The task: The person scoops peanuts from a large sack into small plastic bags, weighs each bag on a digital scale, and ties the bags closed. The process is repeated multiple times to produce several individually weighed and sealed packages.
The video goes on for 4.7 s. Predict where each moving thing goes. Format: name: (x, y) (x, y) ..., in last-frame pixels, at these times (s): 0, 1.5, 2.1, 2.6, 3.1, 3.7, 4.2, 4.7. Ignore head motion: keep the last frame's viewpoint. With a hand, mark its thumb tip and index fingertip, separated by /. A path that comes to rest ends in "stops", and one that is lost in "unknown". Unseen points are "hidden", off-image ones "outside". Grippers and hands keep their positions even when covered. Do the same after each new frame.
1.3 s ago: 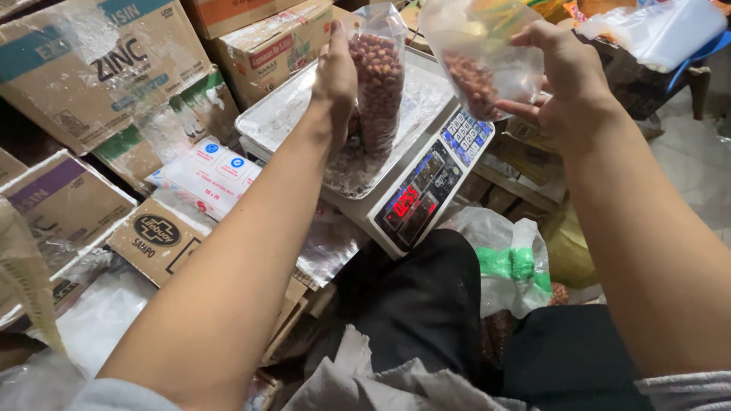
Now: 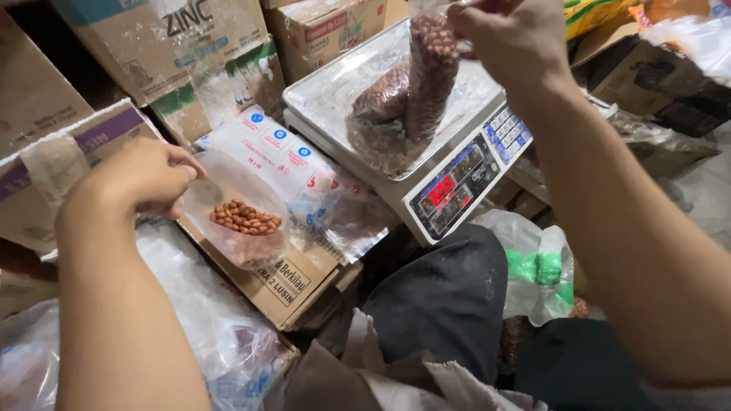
clear bag full of peanuts: (431, 71) (434, 70) (437, 64) (429, 89) (435, 82) (449, 76) (480, 220) (469, 229)
left hand: (185, 178)/(197, 180) (442, 97)/(401, 44) (440, 113)/(394, 70) (423, 88)/(391, 60) outside/(388, 0) (442, 21)/outside (468, 146)/(473, 148) (453, 187)/(443, 185)
right hand: (449, 12)/(449, 10) outside (239, 177)/(214, 164) (416, 22)/(412, 9) (491, 25)/(448, 4) (499, 46)/(507, 32) (518, 195)/(531, 187) (510, 232)/(508, 217)

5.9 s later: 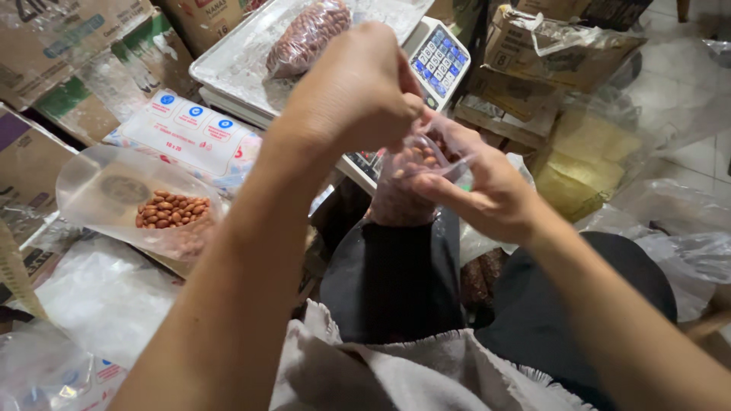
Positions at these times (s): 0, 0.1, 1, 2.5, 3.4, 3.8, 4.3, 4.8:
clear bag full of peanuts: (409, 180) (408, 191) (432, 160) (458, 145) (432, 149) (459, 159) (486, 114) (500, 92)
left hand: (410, 106)/(411, 110) (424, 115)/(427, 112) (454, 159)/(448, 130) (465, 123)/(474, 117) (463, 123)/(463, 126) (493, 66)/(500, 70) (451, 90)/(435, 109) (483, 90)/(476, 94)
right hand: (430, 181)/(421, 127) (419, 169)/(413, 139) (459, 102)/(444, 135) (506, 33)/(498, 73) (504, 115)/(506, 120) (528, 85)/(490, 70) (428, 123)/(421, 123) (466, 117)/(476, 111)

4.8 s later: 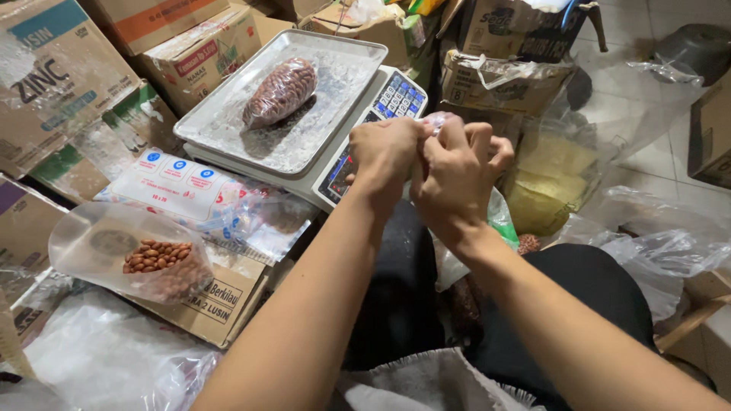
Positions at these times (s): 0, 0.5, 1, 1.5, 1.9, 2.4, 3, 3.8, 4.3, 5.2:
clear bag full of peanuts: (439, 126) (397, 173) (405, 214) (414, 213) (410, 217) (404, 222) (399, 225) (413, 219) (409, 223) (421, 215)
left hand: (425, 126)/(421, 130) (412, 116)/(419, 112) (418, 149)/(419, 139) (400, 146)/(402, 141) (401, 169)/(399, 156) (390, 163)/(374, 132) (385, 163)/(352, 123) (389, 173)/(374, 98) (392, 179)/(404, 167) (405, 176)/(413, 165)
right hand: (412, 150)/(420, 144) (424, 127)/(415, 135) (427, 128)/(425, 144) (422, 150)/(413, 143) (397, 158)/(404, 153) (415, 173)/(404, 165) (404, 173)/(398, 160) (409, 171)/(411, 175) (406, 157)/(426, 171) (426, 132)/(435, 164)

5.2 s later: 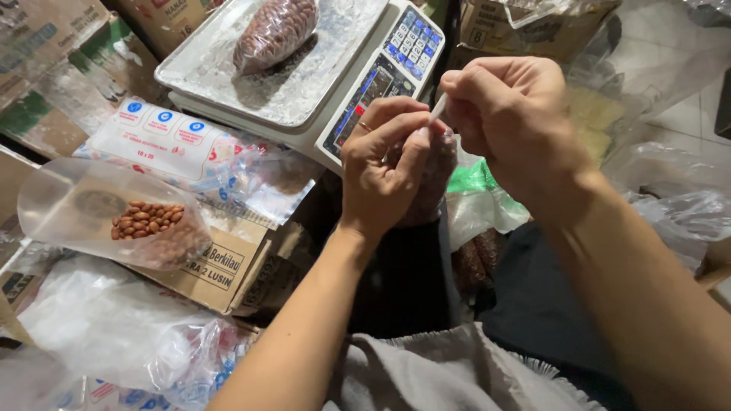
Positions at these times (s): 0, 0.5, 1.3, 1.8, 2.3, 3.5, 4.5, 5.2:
clear bag full of peanuts: (432, 174) (431, 162) (503, 229) (546, 191) stops
clear plastic bag, partly filled with peanuts: hidden hidden hidden hidden hidden hidden (287, 198) (311, 84)
left hand: (423, 128)/(433, 116) (430, 153)/(420, 107) (519, 231)/(500, 194) (550, 244)/(531, 209) (547, 235)/(533, 202) (299, 213)/(294, 195) (273, 205)/(273, 204) (268, 160)/(291, 160)
right hand: (452, 74)/(462, 114) (480, 118)/(458, 77) (512, 196)/(502, 205) (602, 190)/(611, 185) (581, 186)/(588, 181) (317, 204)/(319, 205) (299, 202)/(299, 197) unknown

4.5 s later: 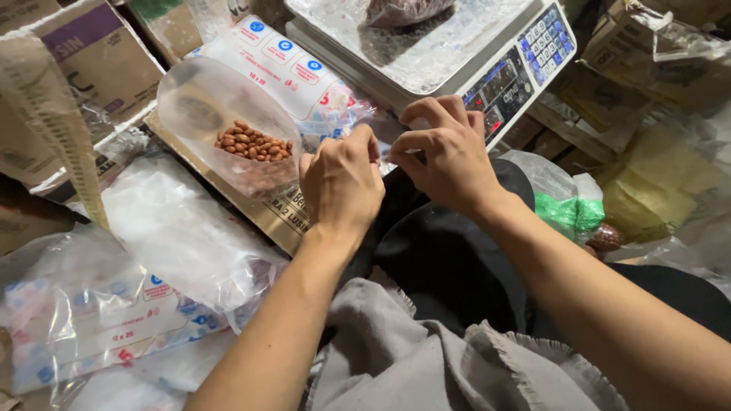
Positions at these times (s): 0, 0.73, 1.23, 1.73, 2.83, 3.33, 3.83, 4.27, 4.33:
translucent plastic scoop: (231, 127) (231, 127) (231, 127) (231, 127) (231, 127) (241, 108) (231, 85) (244, 57) (248, 51)
clear plastic bag, partly filled with peanuts: (386, 154) (477, 44) (472, 97) (394, 142) outside (64, 48) (147, 148) (167, 132) (169, 131)
left hand: (372, 156)/(372, 155) (398, 109)/(412, 117) (411, 102)/(414, 111) (432, 146)/(405, 162) outside (41, 76)/(20, 39) (167, 124)/(148, 65) (210, 112)/(199, 53) (210, 107)/(201, 52)

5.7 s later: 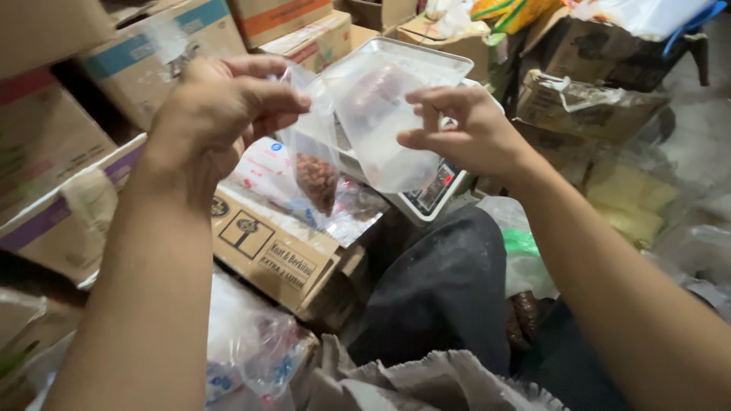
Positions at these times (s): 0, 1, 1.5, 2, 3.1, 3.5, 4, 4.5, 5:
translucent plastic scoop: (383, 126) (550, 139) (536, 139) (561, 149) (569, 266) hidden hidden hidden hidden
clear plastic bag, partly filled with peanuts: (311, 148) (380, 100) (399, 133) stops
white and green plastic sack: (516, 245) (516, 245) (516, 245) (516, 245) (514, 230) (523, 213) (520, 186) stops
left hand: (295, 96)/(288, 68) (383, 34)/(366, 43) (474, 70)/(451, 94) (509, 140)/(507, 154) (559, 248)/(531, 232) (506, 197)/(496, 203) (504, 169)/(502, 173) stops
right hand: (404, 140)/(435, 139) (547, 163)/(564, 177) (537, 172)/(559, 178) (571, 181)/(587, 166) (558, 262)/(580, 260) (495, 247)/(502, 249) (486, 242)/(494, 234) (490, 244)/(495, 238) (495, 242)/(498, 237)

